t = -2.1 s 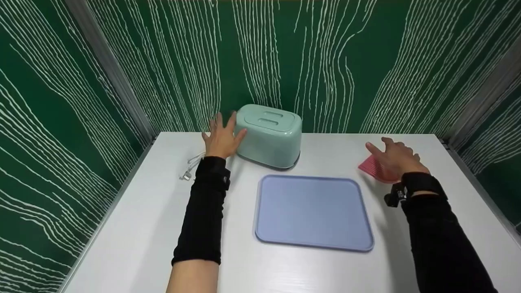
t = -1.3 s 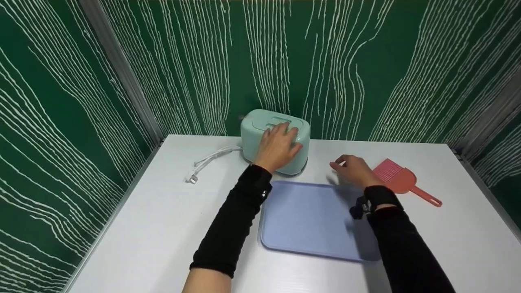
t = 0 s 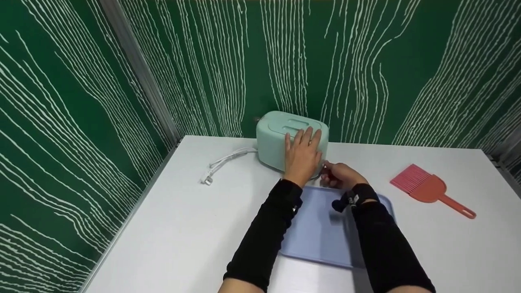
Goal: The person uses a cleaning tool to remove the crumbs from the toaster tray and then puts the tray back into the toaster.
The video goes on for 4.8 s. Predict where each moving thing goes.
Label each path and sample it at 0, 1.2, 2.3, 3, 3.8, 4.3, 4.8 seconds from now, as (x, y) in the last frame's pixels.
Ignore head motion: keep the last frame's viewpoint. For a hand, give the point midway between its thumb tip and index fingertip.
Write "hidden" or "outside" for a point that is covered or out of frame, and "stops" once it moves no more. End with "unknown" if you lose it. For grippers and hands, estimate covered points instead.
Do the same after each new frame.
right hand: (332, 166) (331, 166) (337, 169) (339, 170) (340, 170) (342, 172) (348, 173)

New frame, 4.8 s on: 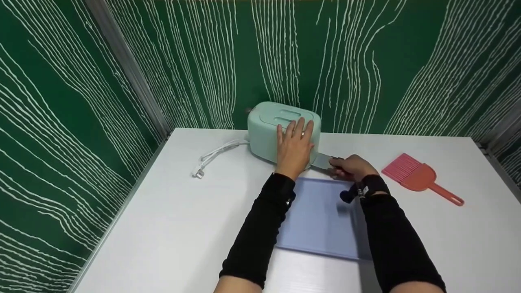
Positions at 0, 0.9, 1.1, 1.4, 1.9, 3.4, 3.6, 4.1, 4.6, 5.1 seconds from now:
metal toaster crumb tray: (322, 162) (328, 163) (330, 163) (332, 164) (336, 164) (350, 167) (352, 166) (354, 167) (354, 164) (345, 164)
right hand: (340, 163) (351, 165) (353, 165) (357, 166) (365, 168) (382, 175) (384, 175) (383, 176) (383, 176) (373, 176)

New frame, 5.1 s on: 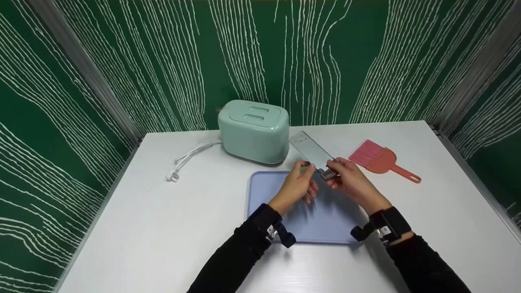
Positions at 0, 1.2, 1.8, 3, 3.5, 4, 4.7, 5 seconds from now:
metal toaster crumb tray: (313, 154) (313, 168) (311, 171) (306, 179) (299, 182) (294, 186) (289, 189) (288, 190)
left hand: (324, 163) (329, 172) (324, 175) (317, 182) (310, 186) (304, 191) (299, 194) (298, 194)
right hand: (338, 163) (332, 181) (329, 184) (389, 160) (408, 165) (408, 171) (394, 180) (402, 180)

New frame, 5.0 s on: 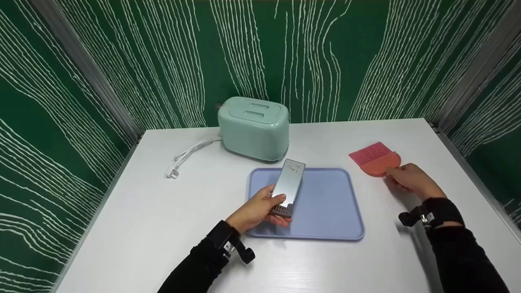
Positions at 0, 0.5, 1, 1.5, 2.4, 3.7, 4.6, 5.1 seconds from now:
metal toaster crumb tray: (287, 186) (284, 188) (282, 190) (282, 190) (281, 195) (278, 199) stops
orange brush with pink bristles: (380, 163) (381, 159) (368, 158) (339, 164) (326, 171) (308, 177) (312, 178) (314, 179)
left hand: (298, 191) (294, 193) (291, 195) (292, 196) (292, 199) (287, 202) stops
right hand: (401, 177) (400, 171) (388, 170) (356, 175) (344, 182) (329, 188) (333, 188) (335, 189)

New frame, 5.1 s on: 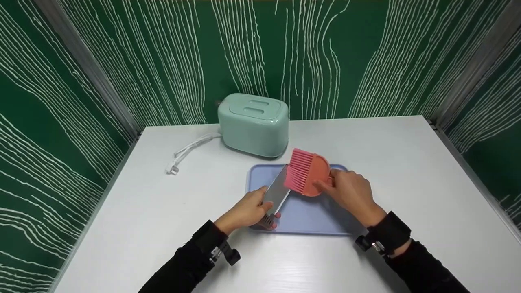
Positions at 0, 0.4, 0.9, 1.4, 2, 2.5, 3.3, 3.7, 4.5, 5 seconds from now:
metal toaster crumb tray: (277, 193) (277, 193) (277, 192) (278, 191) (279, 190) (280, 188) (278, 185) (279, 183) (281, 182) (285, 183)
orange brush with pink bristles: (313, 175) (316, 176) (316, 177) (319, 177) (322, 179) (326, 181) (318, 196) (305, 212) (304, 210) (309, 207)
right hand: (334, 185) (336, 187) (338, 188) (340, 188) (344, 190) (348, 192) (342, 206) (327, 219) (327, 217) (332, 213)

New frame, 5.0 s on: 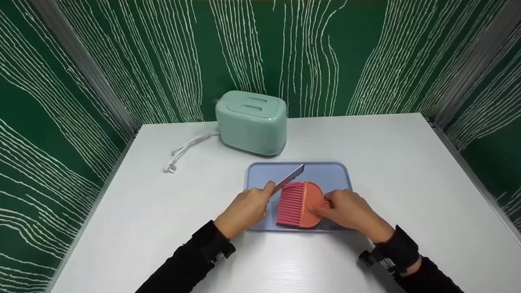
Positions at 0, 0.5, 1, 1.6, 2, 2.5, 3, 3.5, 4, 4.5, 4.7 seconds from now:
orange brush with pink bristles: (308, 205) (312, 201) (317, 198) (320, 201) (321, 200) (314, 200) (308, 199) (319, 195) (325, 191) (329, 180) (326, 175)
right hand: (331, 210) (335, 208) (340, 206) (344, 208) (345, 207) (335, 208) (331, 207) (343, 203) (349, 200) (351, 191) (350, 184)

